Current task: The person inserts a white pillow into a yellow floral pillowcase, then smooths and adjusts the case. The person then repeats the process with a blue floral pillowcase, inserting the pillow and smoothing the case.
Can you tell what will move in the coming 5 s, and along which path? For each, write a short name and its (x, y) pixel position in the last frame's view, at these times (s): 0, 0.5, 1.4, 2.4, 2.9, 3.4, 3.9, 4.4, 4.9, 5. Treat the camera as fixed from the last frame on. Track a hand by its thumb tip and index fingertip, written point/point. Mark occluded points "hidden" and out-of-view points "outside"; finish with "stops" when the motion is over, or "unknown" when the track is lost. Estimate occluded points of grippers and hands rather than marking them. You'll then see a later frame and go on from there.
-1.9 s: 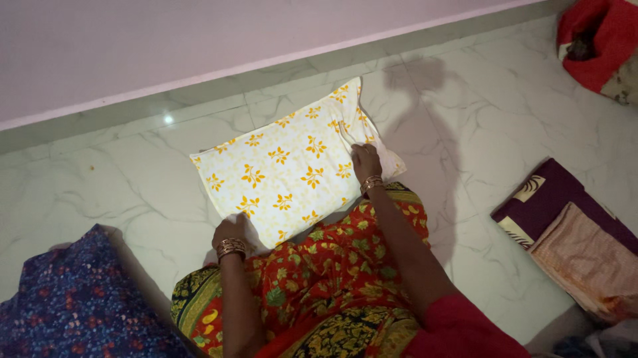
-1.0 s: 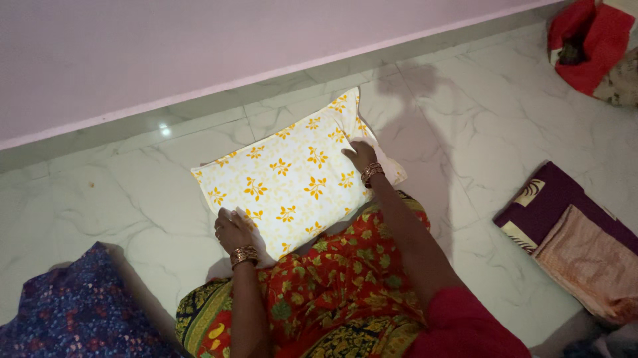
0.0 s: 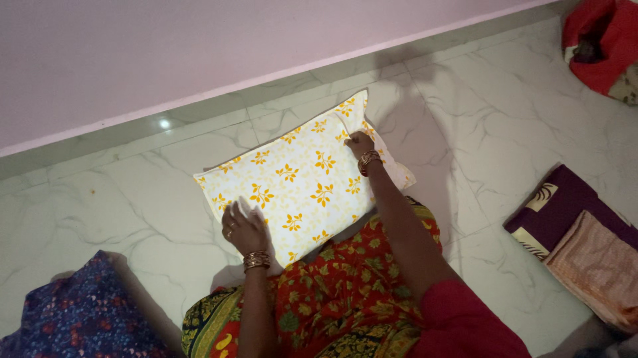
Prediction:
pillow in white and yellow floral case: (299, 181) (297, 184) (290, 175) (280, 175) (283, 164) (285, 169) (281, 174) (288, 169) (298, 180) (300, 182)
left hand: (255, 212)/(236, 203) (277, 216)/(261, 201) (295, 174)/(285, 159) (327, 76)/(320, 75) (350, 121)/(342, 103) (314, 105)/(308, 105) (298, 95)/(298, 96) (302, 118)/(292, 102) (216, 164)/(198, 163) (211, 165)/(194, 170)
right hand: (342, 138)/(348, 137) (379, 190)/(380, 186) (404, 171)/(409, 165) (397, 166)/(396, 174) (401, 165)/(401, 176) (402, 166)/(402, 177) (401, 171)/(402, 181) (405, 169)/(403, 179) (405, 159)/(413, 154) (369, 158)/(378, 147)

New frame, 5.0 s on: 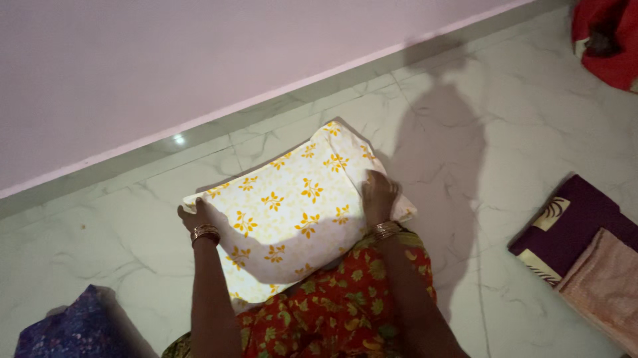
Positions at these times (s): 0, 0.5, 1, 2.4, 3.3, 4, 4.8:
pillow in white and yellow floral case: (292, 211) (288, 213) (285, 220) (276, 222) (285, 223) stops
left hand: (199, 196)/(183, 202) (191, 212)/(183, 212) (333, 272)/(323, 247) (235, 266)/(213, 261) (239, 267)/(215, 264) (238, 268)/(214, 264) (281, 258)/(265, 241)
right hand: (364, 185)/(373, 173) (335, 187)/(324, 173) (373, 189)/(329, 179) (275, 257)/(271, 238) (339, 198)/(346, 194) (334, 184)/(339, 181) (348, 196)/(353, 193)

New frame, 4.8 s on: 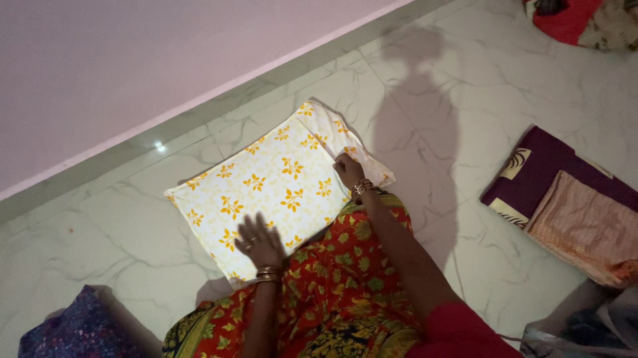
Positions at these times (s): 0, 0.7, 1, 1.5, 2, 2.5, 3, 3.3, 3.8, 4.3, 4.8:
pillow in white and yellow floral case: (272, 191) (271, 191) (270, 192) (269, 194) (272, 193) (273, 191) (273, 192) (268, 200) (265, 205) (271, 199) (273, 191)
left hand: (273, 229)/(255, 214) (287, 227)/(272, 210) (287, 227)/(272, 211) (282, 221)/(269, 204) (253, 193)/(237, 178) (252, 192)/(237, 177) (252, 194)/(237, 178) (274, 210)/(260, 194) (217, 249)/(193, 252) (217, 207)/(195, 201) (270, 174)/(254, 160)
right hand: (331, 165)/(336, 162) (351, 191)/(353, 190) (347, 195)/(352, 190) (285, 208)/(285, 188) (283, 211)/(286, 188) (273, 146)/(284, 127) (319, 195)/(341, 179) (292, 214)/(300, 192) (305, 197)/(314, 178) (287, 204)/(287, 183) (287, 199)/(287, 178)

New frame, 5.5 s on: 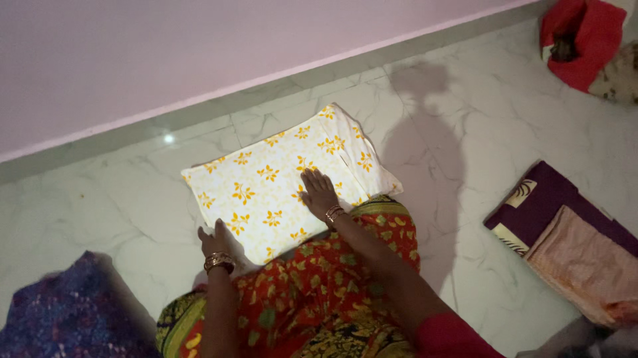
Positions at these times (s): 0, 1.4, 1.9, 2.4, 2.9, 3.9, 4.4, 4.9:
pillow in white and yellow floral case: (285, 185) (291, 195) (299, 190) (299, 199) (373, 166) (509, 238) stops
blue floral pillowcase: (74, 318) (74, 318) outside (98, 295) (155, 221) (252, 204) (259, 202) (259, 200)
left hand: (226, 223)/(206, 221) (114, 311)/(128, 287) (158, 298)/(137, 303) (144, 247)/(157, 235) (220, 212)/(216, 235) (301, 237)/(299, 243) (303, 238)/(298, 255) (301, 235)/(293, 256)
right hand: (303, 193)/(304, 174) (327, 207)/(320, 204) (328, 202)/(324, 200) (331, 202)/(325, 198) (399, 183)/(389, 176) (425, 181)/(421, 177) (358, 178)/(370, 170) (358, 191)/(354, 188)

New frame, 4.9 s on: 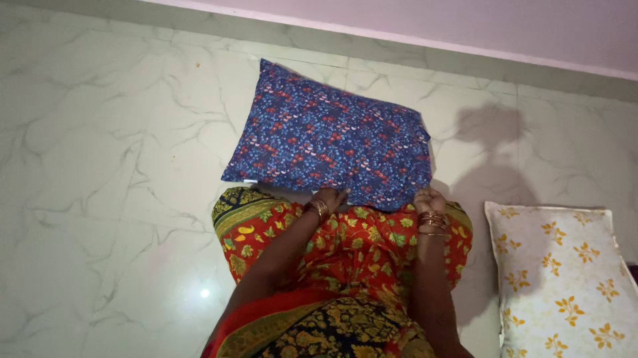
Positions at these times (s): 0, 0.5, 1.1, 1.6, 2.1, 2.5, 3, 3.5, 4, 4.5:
blue floral pillowcase: (334, 141) (323, 138) (315, 131) (302, 120) (302, 124) (304, 115) (289, 125) (284, 121) (278, 112) (269, 125)
plain white pillow: hidden (402, 171) (404, 173) (379, 174) (369, 185) (376, 179) (369, 175) (363, 175) (358, 172) (355, 173)
left hand: (350, 192)/(331, 207) (344, 193)/(330, 202) (363, 184)/(360, 188) (348, 154)/(342, 152) (316, 178)/(314, 182) (364, 189)/(373, 177) (386, 135)/(391, 120) (393, 137)/(383, 129) (390, 131)/(379, 124) (338, 97)/(332, 99)
right hand: (427, 182)/(425, 178) (383, 181)/(411, 152) (368, 188)/(391, 167) (379, 193)/(380, 185) (374, 171)/(382, 169) (377, 168)/(376, 166) (362, 189)/(365, 175) (357, 196)/(362, 173) (361, 158)/(361, 156) (366, 174)/(366, 166)

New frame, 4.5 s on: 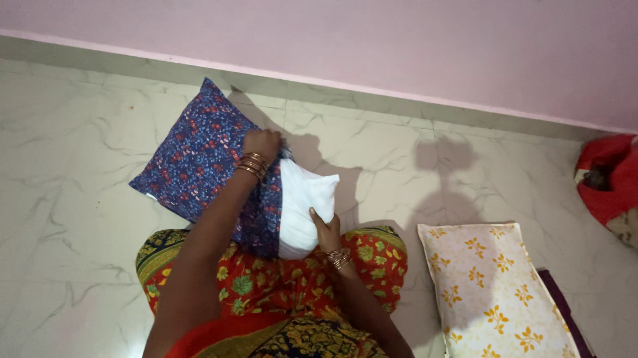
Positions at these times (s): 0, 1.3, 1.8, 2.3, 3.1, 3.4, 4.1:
blue floral pillowcase: (211, 167) (233, 177) (251, 164) stops
plain white pillow: (301, 209) (329, 192) (337, 190) (345, 190) (339, 189) (338, 192) (343, 189)
left hand: (280, 138)/(275, 140) (292, 248)/(279, 246) (264, 228)/(258, 224) (327, 260)/(333, 248) (319, 269)/(306, 277) (306, 259)/(302, 258) (234, 199)/(238, 202)
right hand: (311, 209)/(311, 202) (324, 205)/(325, 203) (352, 189)/(351, 186) (349, 205)/(343, 201) (334, 210)/(338, 207) (323, 214)/(334, 203) (331, 210)/(341, 202)

